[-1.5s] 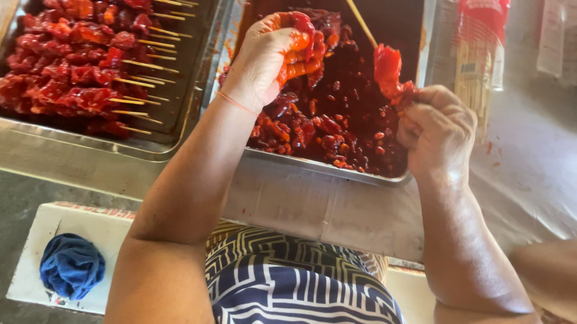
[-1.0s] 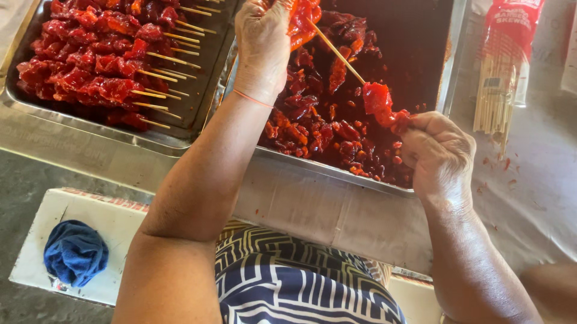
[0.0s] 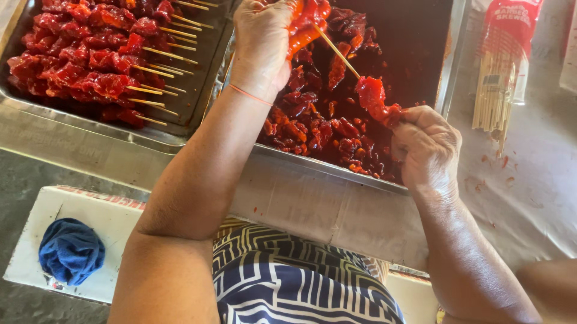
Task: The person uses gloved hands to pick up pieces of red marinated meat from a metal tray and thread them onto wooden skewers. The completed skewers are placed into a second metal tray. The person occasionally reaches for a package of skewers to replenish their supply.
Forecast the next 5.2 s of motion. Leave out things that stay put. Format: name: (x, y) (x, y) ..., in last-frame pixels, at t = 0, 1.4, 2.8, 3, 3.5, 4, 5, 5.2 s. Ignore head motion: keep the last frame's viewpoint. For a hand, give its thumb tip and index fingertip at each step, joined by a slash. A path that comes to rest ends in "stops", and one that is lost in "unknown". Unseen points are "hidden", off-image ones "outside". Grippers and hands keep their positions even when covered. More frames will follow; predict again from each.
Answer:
wooden skewer with red meat: (364, 85) (352, 84) (419, 56) (423, 59) (427, 55) (368, 70) (364, 73) (363, 73)
red marinated meat piece: (307, 14) (319, 14) (412, 44) (411, 48) (419, 41) (367, 67) (363, 69) (362, 70)
red marinated meat piece: hidden hidden hidden (350, 45) (351, 43) (305, 15) (316, 13) (313, 15)
left hand: outside outside (334, 30)/(324, 31) (338, 59)/(327, 57) (339, 48)/(339, 54) outside outside/(287, 23) outside/(296, 9)
right hand: (404, 126)/(394, 121) (380, 129)/(373, 125) (439, 99)/(439, 99) (440, 99)/(441, 100) (446, 102)/(446, 100) (415, 121)/(409, 115) (403, 118)/(398, 116) (401, 121)/(395, 119)

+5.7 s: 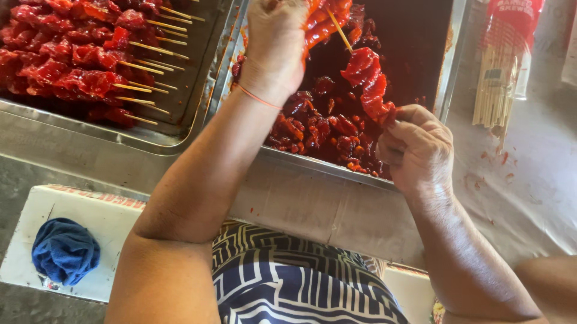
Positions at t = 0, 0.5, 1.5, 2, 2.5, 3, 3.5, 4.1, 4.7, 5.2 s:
wooden skewer with red meat: (362, 70) (353, 76) (349, 77) (352, 74) (347, 74) (346, 75) (355, 74) (428, 66) (449, 58) (420, 46)
red marinated meat piece: (361, 67) (352, 72) (347, 73) (349, 68) (344, 71) (343, 71) (352, 69) hidden hidden (414, 32)
red marinated meat piece: (325, 14) (331, 21) (333, 21) (339, 30) (330, 29) (322, 28) (348, 39) hidden hidden hidden
left hand: outside/(314, 1) outside outside outside unknown
right hand: (396, 122)/(391, 118) (386, 128)/(383, 125) (382, 130)/(376, 126) (383, 127)/(377, 124) (382, 127)/(376, 124) (380, 129)/(374, 125) (383, 128)/(377, 124) (448, 97)/(445, 95) (470, 90)/(471, 91) (452, 97)/(446, 94)

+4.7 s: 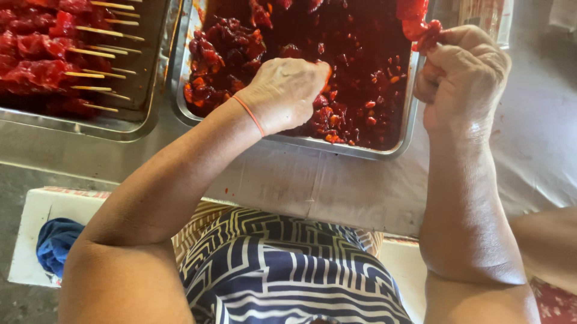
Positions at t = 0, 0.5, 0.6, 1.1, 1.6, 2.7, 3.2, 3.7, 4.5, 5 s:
wooden skewer with red meat: (414, 16) (379, 5) (359, 8) (321, 37) (321, 40) (317, 37) (326, 23) (323, 9) outside outside
red marinated meat piece: hidden outside (359, 2) (325, 38) (325, 40) (322, 40) (330, 27) hidden hidden hidden
red marinated meat piece: hidden hidden outside (294, 15) (294, 19) (299, 18) (311, 6) hidden hidden hidden
left hand: (304, 93)/(311, 86) outside outside outside outside outside outside outside (348, 10)/outside (355, 21)/outside
right hand: (440, 49)/(440, 51) (419, 60)/(413, 57) (407, 72)/(401, 67) (382, 93)/(377, 87) (377, 91)/(371, 88) (366, 92)/(361, 90) (373, 85)/(370, 83) (373, 91)/(369, 83) (400, 13)/(397, 7) outside

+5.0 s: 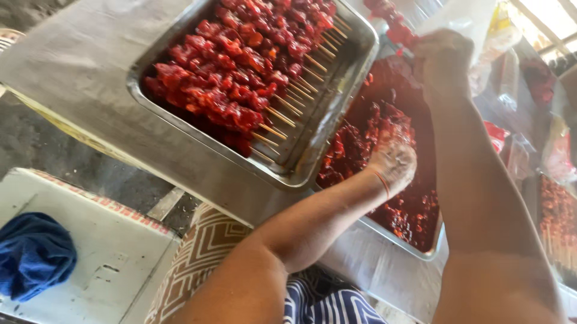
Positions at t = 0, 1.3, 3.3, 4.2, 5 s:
thin wooden skewer: hidden hidden (461, 262) (510, 216) (504, 204)
left hand: (408, 163)/(410, 142) (392, 165)/(390, 157) unknown

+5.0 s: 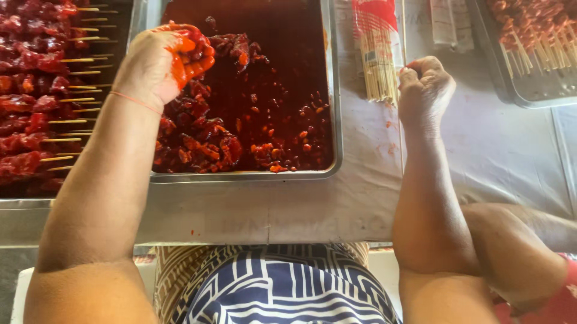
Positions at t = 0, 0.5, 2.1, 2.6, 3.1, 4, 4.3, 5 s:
thin wooden skewer: (404, 38) (409, 38) hidden (362, 33) (348, 46) (330, 56) (326, 59) (316, 66)
left hand: (189, 41)/(194, 33) (181, 63)/(181, 57) unknown
right hand: (406, 70)/(404, 71) (408, 69)/(406, 69) (364, 92)/(372, 87) (382, 74)/(374, 73) (354, 65)/(355, 60) (337, 73)/(335, 67) (334, 75)/(332, 69) (326, 80)/(323, 75)

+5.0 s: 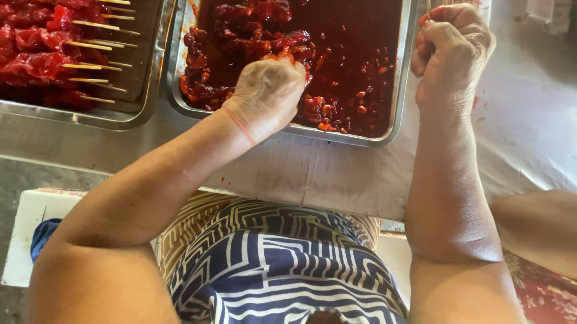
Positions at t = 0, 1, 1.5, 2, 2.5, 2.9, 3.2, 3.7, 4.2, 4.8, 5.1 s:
thin wooden skewer: (428, 7) outside (310, 11) (310, 24) (309, 22) (310, 19) (309, 21) (306, 20) (313, 23) (311, 25) (318, 24)
left hand: (284, 87)/(288, 82) outside outside outside outside outside outside outside outside outside outside
right hand: (433, 29)/(433, 21) (388, 48)/(382, 40) (363, 63)/(356, 61) (359, 67)/(354, 62) (359, 67)/(353, 63) (359, 65)/(354, 61) (355, 65)/(349, 63) (348, 68)/(343, 67) (350, 67)/(347, 62) (350, 68)/(347, 64) (352, 63)/(349, 60)

